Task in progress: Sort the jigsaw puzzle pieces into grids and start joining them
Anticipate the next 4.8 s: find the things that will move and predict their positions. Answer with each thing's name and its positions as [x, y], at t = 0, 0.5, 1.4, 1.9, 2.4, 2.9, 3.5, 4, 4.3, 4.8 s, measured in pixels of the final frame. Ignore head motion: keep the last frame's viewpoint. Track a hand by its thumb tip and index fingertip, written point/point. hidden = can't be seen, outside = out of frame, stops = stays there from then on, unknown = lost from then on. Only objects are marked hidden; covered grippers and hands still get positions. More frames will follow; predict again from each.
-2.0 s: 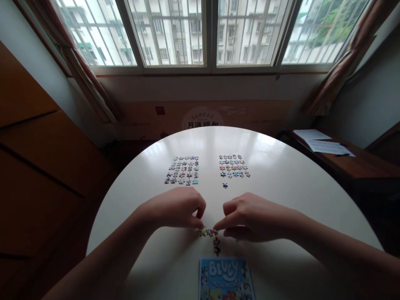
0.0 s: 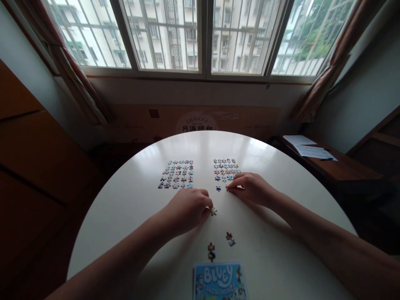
yellow puzzle piece: [214, 212] [215, 214] [222, 203] [235, 192] [235, 187] stops
dark multicolored puzzle piece: [211, 252] [211, 252] [235, 208] [244, 192] [242, 188] [243, 185] [243, 185] [243, 186] stops
left hand: [208, 208]/[210, 216] [210, 213]/[217, 219] [221, 212]/[227, 210] [228, 192]/[237, 193] [218, 181]/[235, 181] [214, 184]/[230, 189] [207, 185]/[222, 190] [209, 186]/[225, 188] [200, 172]/[213, 175] [136, 159]/[141, 158]
right hand: [231, 189]/[227, 191] [230, 198]/[227, 200] unknown

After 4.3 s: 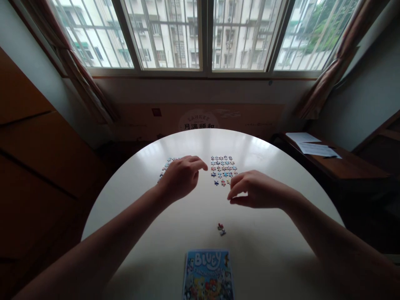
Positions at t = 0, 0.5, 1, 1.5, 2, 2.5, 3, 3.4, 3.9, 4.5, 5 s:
red and light blue puzzle piece: [221, 229] [217, 228] [201, 215] [200, 215] [200, 211] [196, 206] [156, 195] [156, 192] [155, 189] stops
left hand: [194, 168]/[206, 171] [136, 157]/[141, 155] [170, 177]/[181, 182] [171, 180]/[181, 185] [141, 158]/[152, 156] [136, 157]/[146, 156] [132, 159]/[142, 156] [133, 159]/[143, 157] [135, 159]/[144, 159] [196, 190]/[197, 197] [205, 195]/[204, 198]
right hand: [233, 202]/[230, 204] [221, 229]/[218, 232] [204, 219]/[200, 219] [204, 219]/[200, 218] [203, 215]/[202, 216] [200, 210]/[199, 210] [166, 203]/[158, 199] [165, 198]/[156, 194] [187, 186]/[171, 182] [247, 166]/[241, 155] [243, 166]/[242, 154]

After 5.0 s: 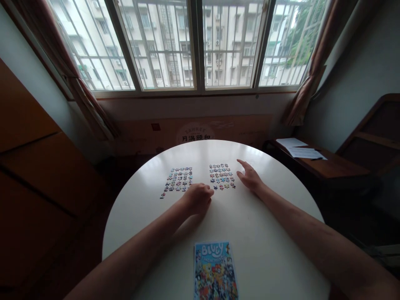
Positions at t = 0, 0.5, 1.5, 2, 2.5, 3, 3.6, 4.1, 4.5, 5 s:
left hand: [207, 198]/[207, 201] [209, 228]/[201, 230] [210, 251]/[203, 242] [215, 236]/[200, 235] [212, 216]/[202, 222] [211, 207]/[201, 211] [210, 215]/[215, 217] [208, 219]/[211, 222] [204, 219]/[210, 221] [188, 188]/[193, 194]
right hand: [239, 171]/[237, 160] [236, 170]/[239, 160] [242, 167]/[239, 160] [243, 168]/[241, 161] [248, 173]/[245, 170] [248, 178]/[245, 176] [241, 184]/[240, 187] [240, 181]/[236, 186] [240, 180]/[235, 186] [243, 180]/[237, 182]

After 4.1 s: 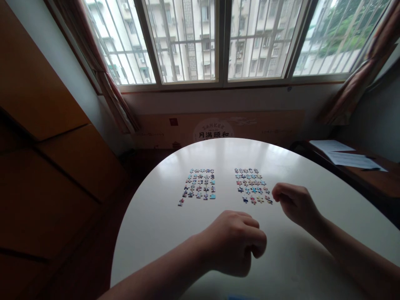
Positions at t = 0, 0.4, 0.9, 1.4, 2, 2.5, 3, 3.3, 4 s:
left hand: [245, 250]/[251, 258] [237, 246]/[247, 252] [214, 199]/[221, 208] [217, 190]/[226, 197] [171, 165]/[181, 161] [159, 171]/[163, 158] [168, 171]/[168, 170] [166, 171]/[164, 173] [158, 171]/[156, 167]
right hand: [284, 196]/[278, 203] [284, 196]/[277, 202] [287, 194]/[277, 195] [293, 192]/[282, 192] [289, 193]/[280, 194] stops

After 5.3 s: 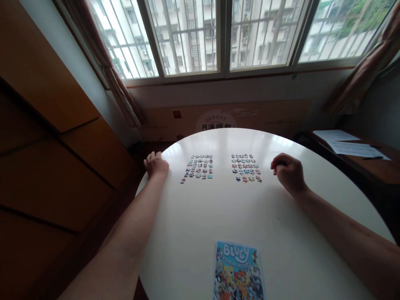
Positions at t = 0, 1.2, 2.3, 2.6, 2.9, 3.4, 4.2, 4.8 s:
left hand: [161, 161]/[161, 154] [177, 155]/[176, 156] [182, 157]/[184, 157] [180, 160]/[186, 159] [179, 161]/[188, 160] [178, 160]/[186, 158] [180, 157]/[187, 156] [170, 152]/[178, 149]

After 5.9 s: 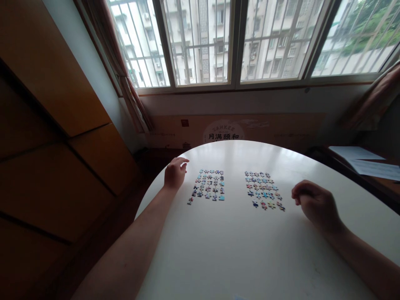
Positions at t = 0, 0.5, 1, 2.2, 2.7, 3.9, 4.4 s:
left hand: [184, 165]/[189, 163] [179, 166]/[188, 163] [179, 164]/[186, 158] [177, 164]/[184, 161] [177, 164]/[184, 162] [212, 177]/[224, 180] [215, 174]/[226, 178]

